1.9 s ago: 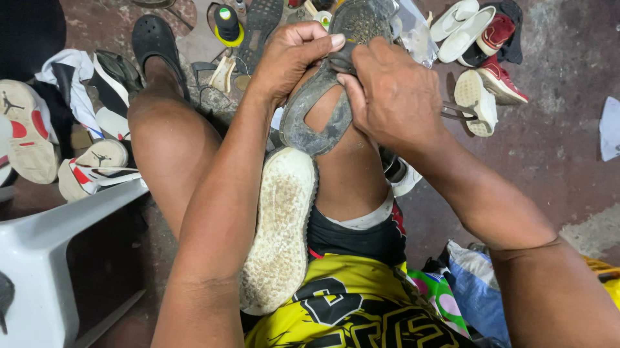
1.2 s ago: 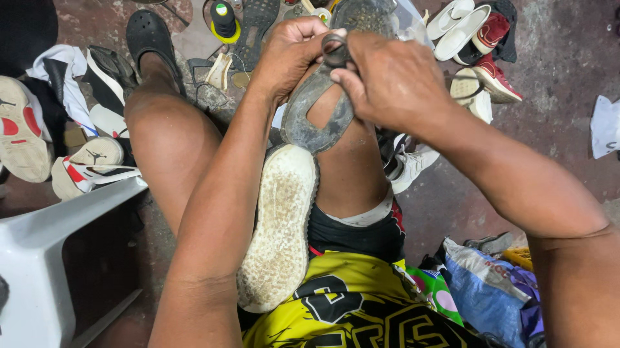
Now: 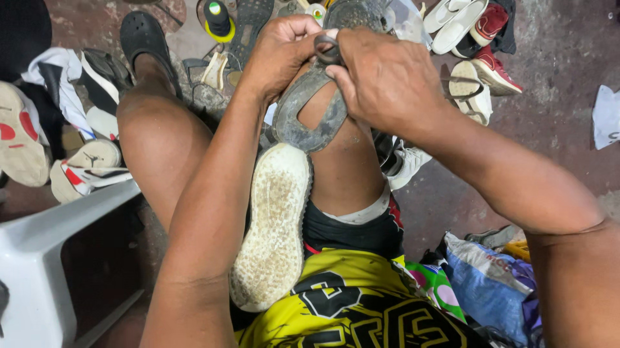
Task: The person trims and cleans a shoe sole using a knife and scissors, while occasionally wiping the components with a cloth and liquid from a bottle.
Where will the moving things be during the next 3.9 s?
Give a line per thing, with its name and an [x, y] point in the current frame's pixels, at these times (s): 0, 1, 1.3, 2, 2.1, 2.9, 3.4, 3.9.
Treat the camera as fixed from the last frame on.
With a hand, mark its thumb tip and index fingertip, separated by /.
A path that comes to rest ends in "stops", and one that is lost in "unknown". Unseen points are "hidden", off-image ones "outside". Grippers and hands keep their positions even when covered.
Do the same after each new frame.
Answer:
dark sneaker with white midsole and peeled grey outsole: [274, 218] [275, 216] [271, 213] [280, 200] [281, 197] [400, 224] [388, 226] [394, 210]
dark metal scissors: [334, 53] [364, 71] [407, 48] [454, 76] [471, 55] [399, 89] [348, 139] [385, 122]
left hand: [333, 38]/[326, 46] [330, 28]/[319, 47] [317, 24]/[308, 50] [301, 145]/[284, 106] [298, 127]/[284, 97] [356, 166]/[340, 144] [254, 141]/[271, 124] [303, 75]/[293, 74]
right hand: [331, 71]/[346, 46] [316, 89]/[332, 65] [379, 58]/[397, 47] [422, 68]/[427, 72] [432, 52]/[447, 60] [366, 120]/[377, 97] [328, 164]/[340, 130] [364, 148]/[382, 123]

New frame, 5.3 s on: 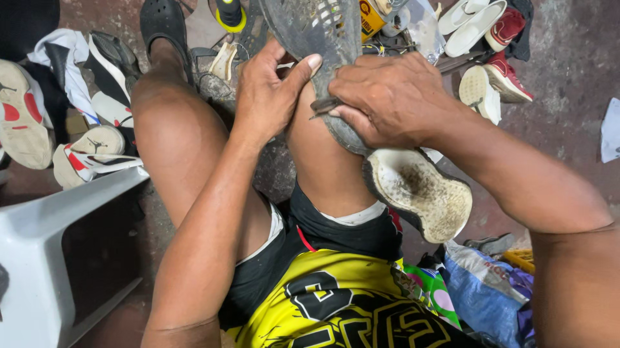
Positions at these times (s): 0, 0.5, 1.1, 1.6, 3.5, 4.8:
dark sneaker with white midsole and peeled grey outsole: [412, 186] [413, 179] [422, 178] [413, 164] hidden [336, 27]
dark metal scissors: [378, 89] [384, 92] [383, 111] [463, 84] hidden [443, 99]
left hand: [314, 63]/[305, 50] [312, 65]/[301, 50] [310, 64]/[302, 49] [290, 104]/[289, 105] [316, 174]/[300, 158] [357, 53]/outside
right hand: [339, 117]/[343, 97] [344, 116]/[349, 98] [355, 127]/[358, 113] [464, 71]/[460, 83] unknown

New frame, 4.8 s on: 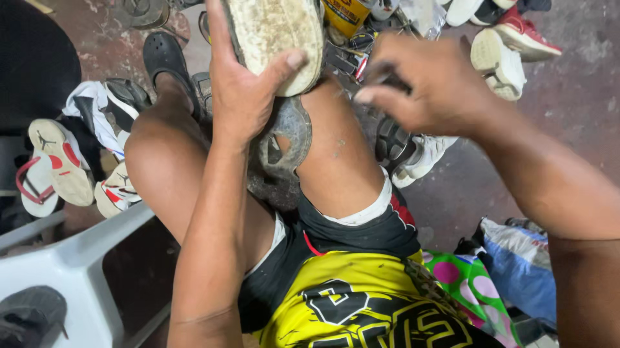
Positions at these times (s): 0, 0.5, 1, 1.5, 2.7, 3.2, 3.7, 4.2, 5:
dark sneaker with white midsole and peeled grey outsole: [276, 34] [276, 46] [275, 45] [279, 45] [272, 45] [272, 44] [266, 42] [266, 47] [190, 35]
dark metal scissors: [397, 79] [363, 93] [361, 90] [362, 85] [370, 82] [370, 88] [363, 97] [350, 71] [401, 62]
left hand: [300, 53]/outside [297, 65]/[223, 4] [293, 55]/[229, 4] [295, 54]/[235, 1] [289, 52]/[221, 2] [289, 54]/[218, 4] [277, 41]/[231, 9] [253, 39]/[235, 9] [126, 36]/[163, 9]
right hand: [363, 98]/[375, 77] [309, 104]/[321, 83] [310, 112]/[314, 93] [313, 100]/[319, 83] [313, 102]/[321, 81] [313, 102]/[323, 83] [308, 107]/[312, 86] [321, 84]/[329, 64] [358, 81]/[370, 63]

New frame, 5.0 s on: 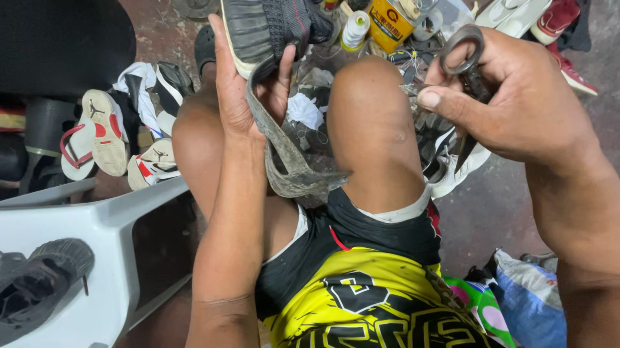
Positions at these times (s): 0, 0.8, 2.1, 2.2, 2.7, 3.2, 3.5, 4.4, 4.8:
dark sneaker with white midsole and peeled grey outsole: [266, 34] [220, 42] [240, 62] [240, 63] [245, 56] [257, 48] [297, 35] [358, 47] [359, 54]
dark metal scissors: [472, 87] [312, 80] [333, 95] [332, 94] [324, 95] [380, 86] [507, 90] [447, 115] [449, 111]
left hand: [212, 27]/[249, 8] [194, 46]/[186, 25] [256, 62]/[214, 50] [255, 59]/[214, 50] [239, 61]/[214, 46] [245, 78]/[214, 20] [293, 74]/[247, 6] [354, 75]/[316, 7] [375, 79]/[328, 14]
right hand: [424, 99]/[439, 84] [276, 99]/[277, 71] [311, 100]/[306, 91] [312, 97]/[307, 89] [300, 109]/[300, 83] [349, 123]/[341, 90] [463, 97]/[471, 95] [400, 117]/[416, 102] [391, 116]/[403, 92]

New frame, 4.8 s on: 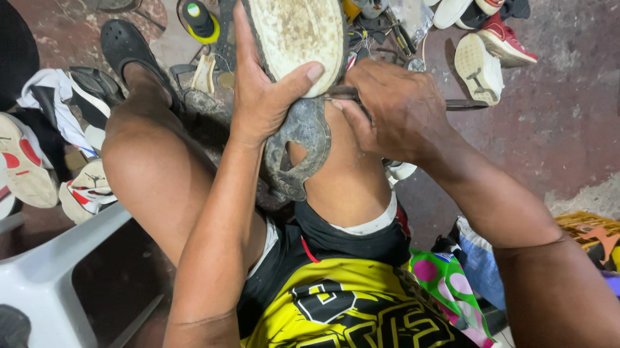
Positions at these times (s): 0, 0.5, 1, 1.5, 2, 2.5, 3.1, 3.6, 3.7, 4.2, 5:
dark metal scissors: [397, 99] [393, 103] [391, 108] [398, 102] [400, 115] [404, 93] [397, 90] [398, 92] [394, 97] [398, 91] [393, 111]
right hand: [341, 109]/[349, 83] [333, 117]/[341, 101] [338, 118]/[341, 99] [346, 114]/[348, 94] [342, 120]/[344, 99] [345, 107]/[353, 86] [341, 104]/[353, 75] [345, 111]/[353, 76] [343, 113]/[351, 80] [342, 105]/[351, 77] [340, 115]/[346, 92]

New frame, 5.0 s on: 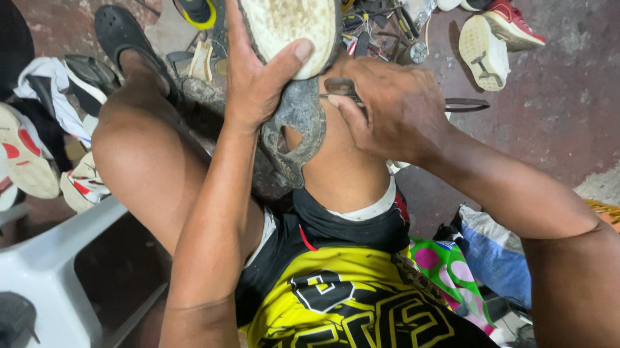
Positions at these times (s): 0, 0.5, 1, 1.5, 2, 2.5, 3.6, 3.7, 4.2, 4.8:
dark sneaker with white midsole and peeled grey outsole: [291, 34] [293, 34] [295, 31] [296, 36] [283, 29] [285, 29] [259, 24] [261, 28] [321, 11] [329, 7]
dark metal scissors: [392, 95] [401, 89] [399, 97] [402, 97] [407, 97] [408, 111] [400, 106] [400, 105] [398, 93] [395, 81]
left hand: [305, 53]/outside [314, 51]/outside [313, 51]/outside [313, 54]/outside [306, 55]/outside [305, 62]/outside [262, 66]/[242, 9] [260, 61]/[242, 8] [317, 27]/outside [331, 44]/outside
right hand: [336, 100]/[342, 76] [339, 99]/[347, 78] [342, 106]/[347, 86] [345, 103]/[347, 83] [350, 120]/[360, 101] [343, 153]/[318, 95] [362, 134]/[387, 109] [363, 132]/[393, 111] [345, 99]/[367, 83] [335, 84]/[348, 74]

